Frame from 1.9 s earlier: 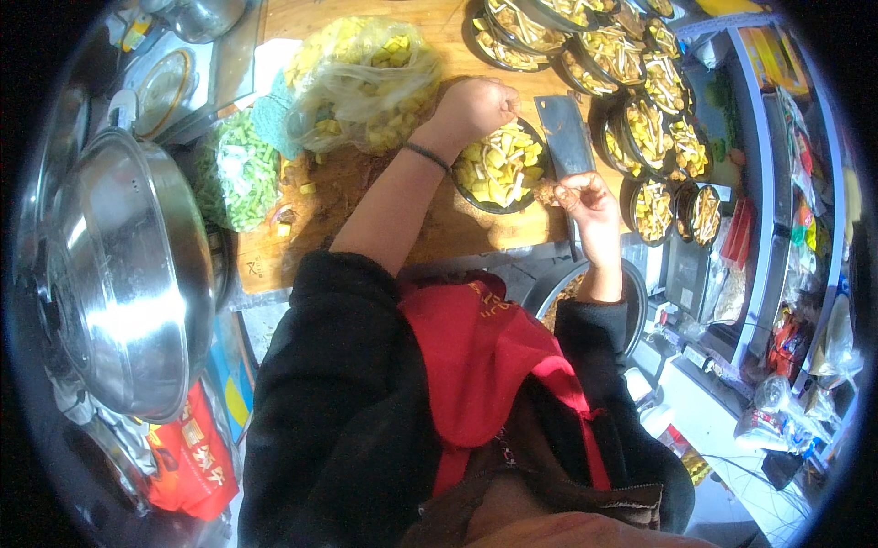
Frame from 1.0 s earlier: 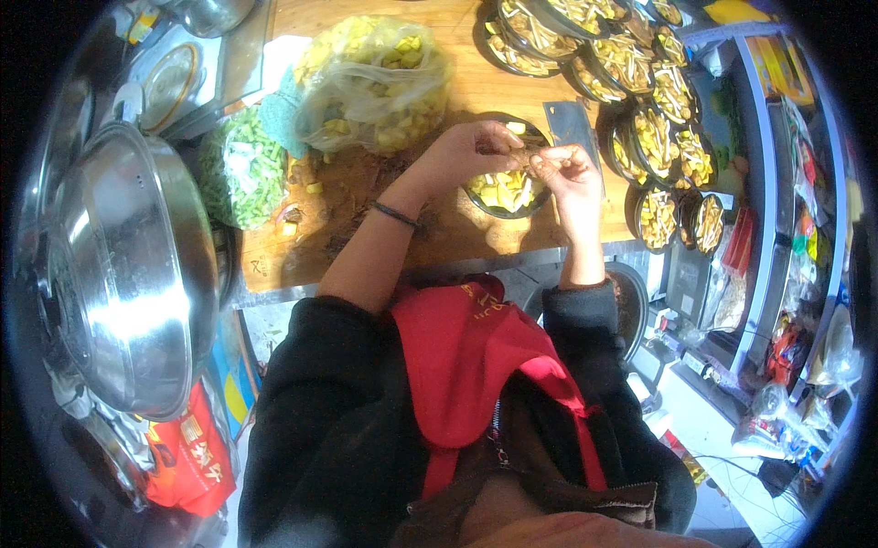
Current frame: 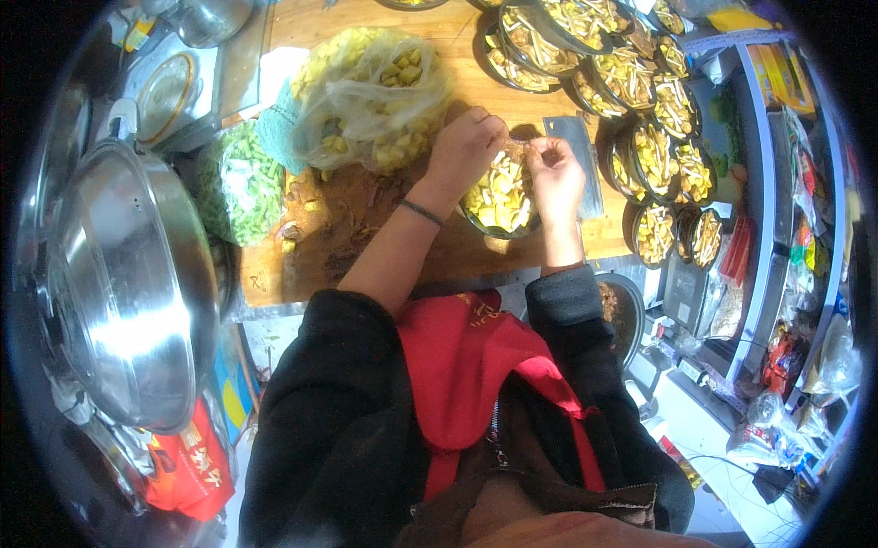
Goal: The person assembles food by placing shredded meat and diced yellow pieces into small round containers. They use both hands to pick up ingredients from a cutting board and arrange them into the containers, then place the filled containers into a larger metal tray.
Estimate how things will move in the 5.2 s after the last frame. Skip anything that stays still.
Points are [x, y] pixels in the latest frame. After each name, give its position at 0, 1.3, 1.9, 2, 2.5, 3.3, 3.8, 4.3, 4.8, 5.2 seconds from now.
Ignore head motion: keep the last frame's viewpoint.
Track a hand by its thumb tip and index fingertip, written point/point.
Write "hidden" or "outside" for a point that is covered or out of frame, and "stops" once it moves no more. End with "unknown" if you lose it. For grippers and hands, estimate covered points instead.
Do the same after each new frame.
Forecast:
clear plastic bag of brown food pieces: hidden [806, 99] [806, 99] [806, 99] [806, 99] [806, 99] [757, 93] [713, 10] [268, 6] hidden
left hand: [502, 139]/[500, 134] [490, 166]/[492, 153] [418, 193]/[416, 185] [416, 196]/[412, 190] [405, 206]/[408, 199] [396, 128]/[396, 104] [743, 58]/outside unknown
right hand: [530, 149]/[534, 145] [527, 165]/[531, 151] [533, 178]/[534, 170] [549, 186]/[549, 173] [580, 223]/[579, 211] [748, 235]/[759, 245] [772, 153]/[772, 148] [778, 60]/[773, 56] outside [494, 136]/[489, 107]

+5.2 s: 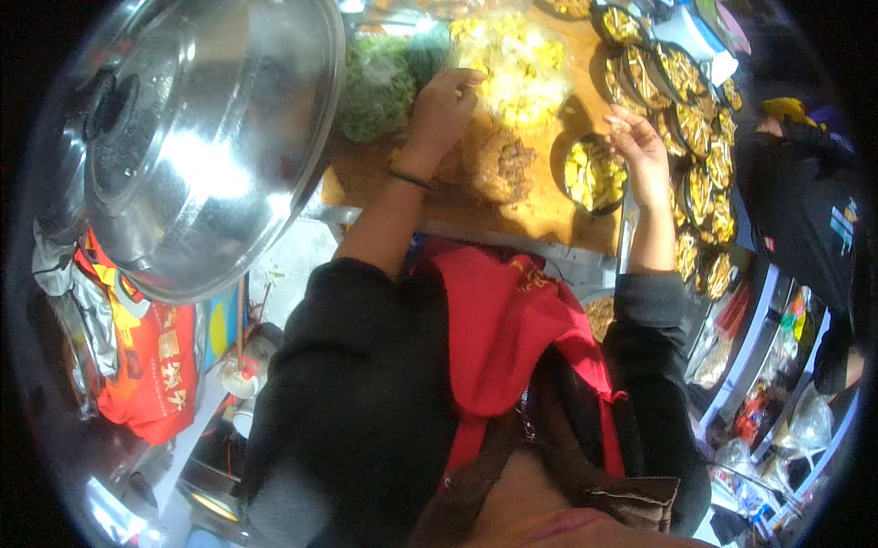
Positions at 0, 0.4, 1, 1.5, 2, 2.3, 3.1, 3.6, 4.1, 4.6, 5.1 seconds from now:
bunch of shredded brown meat: [513, 159] [513, 159] [516, 158] [538, 161] [574, 169] [592, 163] [598, 169] [608, 168] [622, 188] [596, 138] [604, 138]
left hand: [473, 92]/[480, 81] [490, 156]/[490, 150] [503, 136]/[505, 131] [528, 154]/[533, 149] [569, 165]/[571, 156] [590, 145]/[592, 137] [588, 142]/[594, 140] [499, 144]/[495, 138] [547, 145]/[544, 137] [579, 136]/[569, 127] [587, 141]/[581, 134]
right hand: [613, 129]/[612, 109] [539, 193]/[539, 181] [527, 196]/[525, 190] [547, 170]/[547, 152] [576, 177]/[581, 170] [584, 164]/[588, 160] [603, 172]/[608, 160] [615, 183]/[618, 174] [633, 187]/[636, 178] [606, 147]/[606, 135] [609, 142]/[615, 139]

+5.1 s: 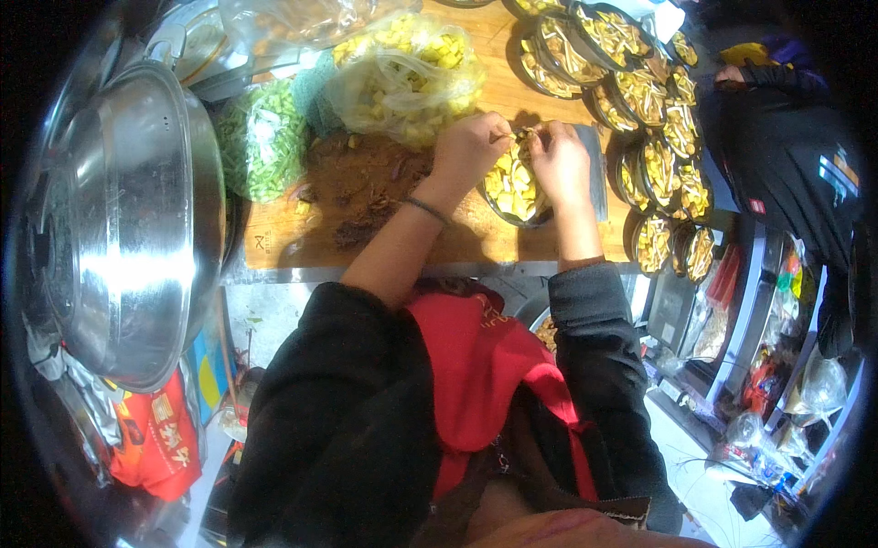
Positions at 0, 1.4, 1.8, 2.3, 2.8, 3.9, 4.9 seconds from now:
small strip of brown meat: hidden hidden [462, 147] [513, 134] [516, 130] hidden hidden
left hand: [509, 142]/[501, 134] [358, 148]/[349, 140] [466, 153]/[465, 142] [505, 149]/[498, 144] [501, 140]/[503, 135] [513, 146]/[517, 136] [512, 152]/[515, 146]
right hand: [535, 137]/[543, 131] [533, 133]/[539, 133] [534, 133]/[539, 132] [528, 139]/[534, 135] [528, 152]/[529, 132] [524, 172]/[533, 145] [526, 177]/[546, 149]

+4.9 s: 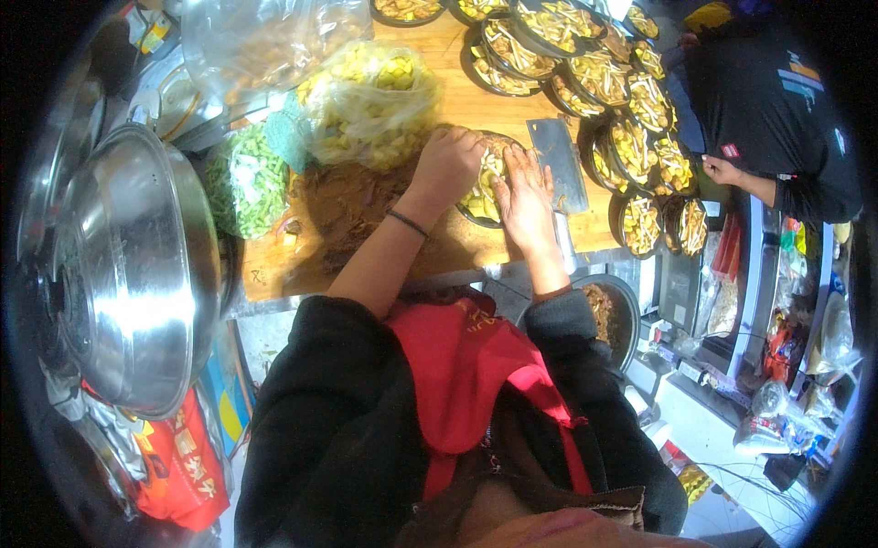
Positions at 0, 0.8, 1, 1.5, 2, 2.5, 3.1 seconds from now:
pinch of brown meat scraps: hidden hidden hidden [287, 229] [326, 235] [347, 226] [395, 200]
left hand: [477, 157]/[479, 151] [346, 206]/[351, 192] [330, 220]/[331, 207] [287, 244]/[285, 233] [334, 259]/[335, 237] [349, 230]/[347, 217] [358, 194]/[361, 185]
right hand: [495, 180]/[511, 149] [500, 253]/[502, 239] [492, 250]/[492, 234] [491, 232]/[491, 226] [470, 252]/[465, 241] [357, 249]/[347, 218] [411, 212]/[393, 196]

